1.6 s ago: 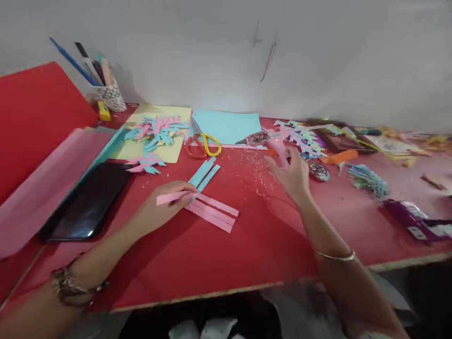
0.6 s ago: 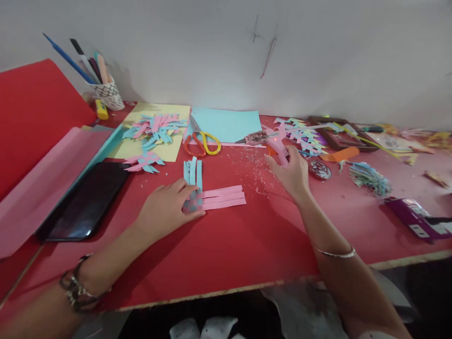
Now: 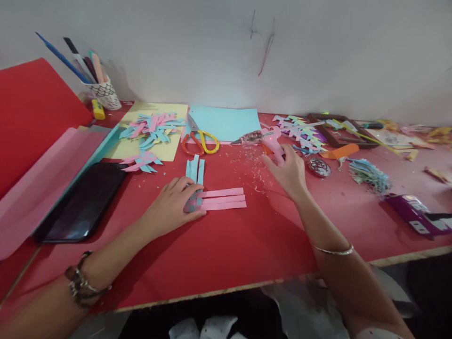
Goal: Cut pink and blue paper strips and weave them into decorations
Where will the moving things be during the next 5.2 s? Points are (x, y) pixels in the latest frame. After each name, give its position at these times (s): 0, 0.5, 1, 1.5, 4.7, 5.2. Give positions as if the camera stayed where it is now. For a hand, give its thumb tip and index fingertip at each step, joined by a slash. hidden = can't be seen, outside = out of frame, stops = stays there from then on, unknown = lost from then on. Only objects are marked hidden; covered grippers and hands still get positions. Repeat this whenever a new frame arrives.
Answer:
woven pink and blue paper strips: (206, 193) (205, 193) (205, 194) (209, 198) (195, 201) (196, 201)
pink hot glue gun: (267, 140) (267, 141) (267, 141) (267, 141) (227, 169) (234, 171)
left hand: (204, 208)/(203, 191) (208, 209)/(203, 198) (203, 203)/(199, 202) (206, 203)/(207, 198) (183, 181)/(185, 197) (183, 180)/(185, 197)
right hand: (263, 156)/(273, 154) (263, 156)/(272, 153) (264, 157)/(272, 152) (263, 157)/(272, 155) (241, 181)/(238, 166) (249, 179)/(244, 166)

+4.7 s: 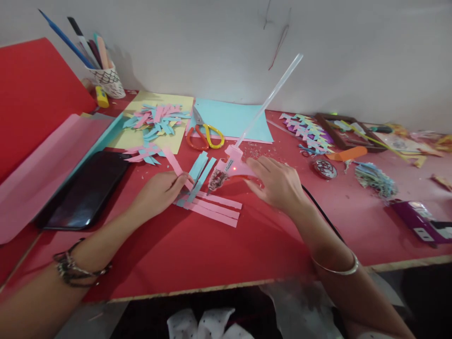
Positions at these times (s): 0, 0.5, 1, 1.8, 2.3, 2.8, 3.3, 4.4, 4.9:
woven pink and blue paper strips: (198, 196) (199, 196) (199, 196) (199, 196) (199, 196) (199, 196) (201, 196) (213, 196) (212, 198)
pink hot glue gun: (232, 165) (239, 167) (245, 168) (255, 170) (258, 170) (262, 162) (265, 155) stops
left hand: (187, 174)/(188, 192) (187, 174)/(188, 191) (187, 174)/(188, 190) (187, 174)/(188, 190) (187, 175)/(188, 193) (187, 175)/(188, 193) (193, 178)/(191, 191) (197, 207)/(202, 187) (197, 213)/(200, 191)
right hand: (247, 178)/(244, 163) (255, 177)/(250, 163) (261, 177)/(255, 164) (271, 178)/(265, 165) (275, 177)/(268, 166) unknown

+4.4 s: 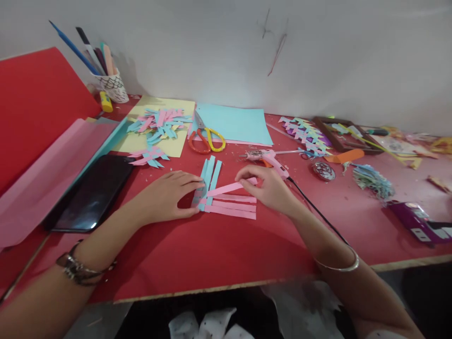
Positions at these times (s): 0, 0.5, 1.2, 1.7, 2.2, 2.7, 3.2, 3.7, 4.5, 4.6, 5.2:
right hand: (243, 182)/(237, 185) (246, 187)/(240, 190) (249, 189)/(245, 194) (250, 188)/(249, 196) (250, 186)/(248, 190) (225, 217)/(217, 196) (223, 219)/(213, 200) (224, 219)/(217, 201) (234, 210)/(232, 202) (236, 208)/(235, 202) (236, 206)/(229, 196)

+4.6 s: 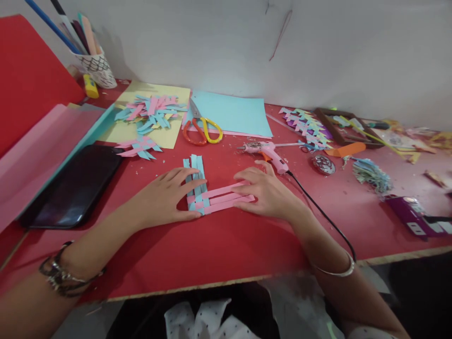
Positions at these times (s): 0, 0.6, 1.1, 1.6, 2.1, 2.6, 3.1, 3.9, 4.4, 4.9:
woven pink and blue paper strips: (208, 195) (208, 195) (208, 193) (206, 209) (210, 208) (211, 211) (207, 207) (205, 207) (207, 209) (203, 206)
pink hot glue gun: (268, 152) (268, 152) (268, 152) (268, 152) (268, 152) (268, 152) (267, 151) (254, 154) (265, 145) (265, 144)
right hand: (233, 203)/(231, 196) (233, 201)/(225, 190) (231, 200)/(223, 183) (223, 230)/(211, 224) (236, 187)/(235, 186) (232, 193)/(231, 198) (272, 165)/(275, 167) (254, 167)/(259, 160) (261, 160)/(269, 158) (258, 161)/(270, 152)

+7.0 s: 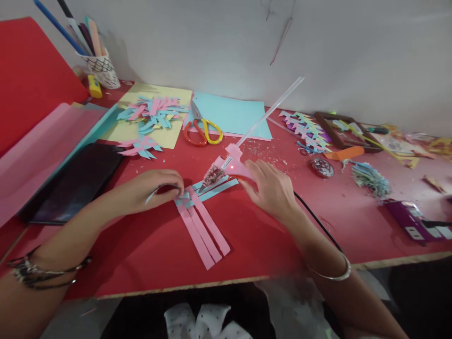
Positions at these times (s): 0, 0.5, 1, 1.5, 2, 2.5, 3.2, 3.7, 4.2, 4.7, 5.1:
pink hot glue gun: (230, 166) (240, 161) (252, 156) (262, 154) (266, 152) (279, 155) stops
right hand: (240, 177)/(242, 166) (251, 172)/(252, 162) (261, 167)/(263, 157) (269, 164)/(269, 155) (274, 162)/(273, 153) (278, 159)/(284, 160) (222, 174)/(224, 182) (240, 166)/(241, 178) (236, 171)/(235, 175) (235, 183)/(229, 185) (243, 176)/(243, 179)

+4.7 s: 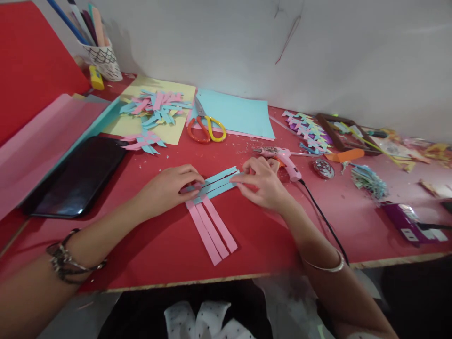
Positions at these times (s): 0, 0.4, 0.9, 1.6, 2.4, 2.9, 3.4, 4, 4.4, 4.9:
woven pink and blue paper strips: (209, 205) (209, 205) (209, 205) (210, 206) (209, 204) (208, 205) (198, 177) (195, 180) (200, 178) (193, 162)
left hand: (201, 189)/(203, 187) (201, 188)/(200, 189) (199, 188)/(200, 189) (203, 190)/(202, 183) (201, 191)/(201, 182) (198, 190)/(191, 189) (181, 159)/(179, 163) (183, 163)/(185, 163) (189, 171)/(189, 165) (177, 157)/(177, 155)
right hand: (239, 181)/(232, 183) (246, 174)/(245, 177) (218, 202)/(214, 189) (243, 171)/(243, 173) (243, 171)/(247, 181) (249, 168)/(253, 179) (261, 163)/(262, 173) (258, 165)/(260, 175) (258, 165)/(259, 175) (290, 158)/(299, 158)

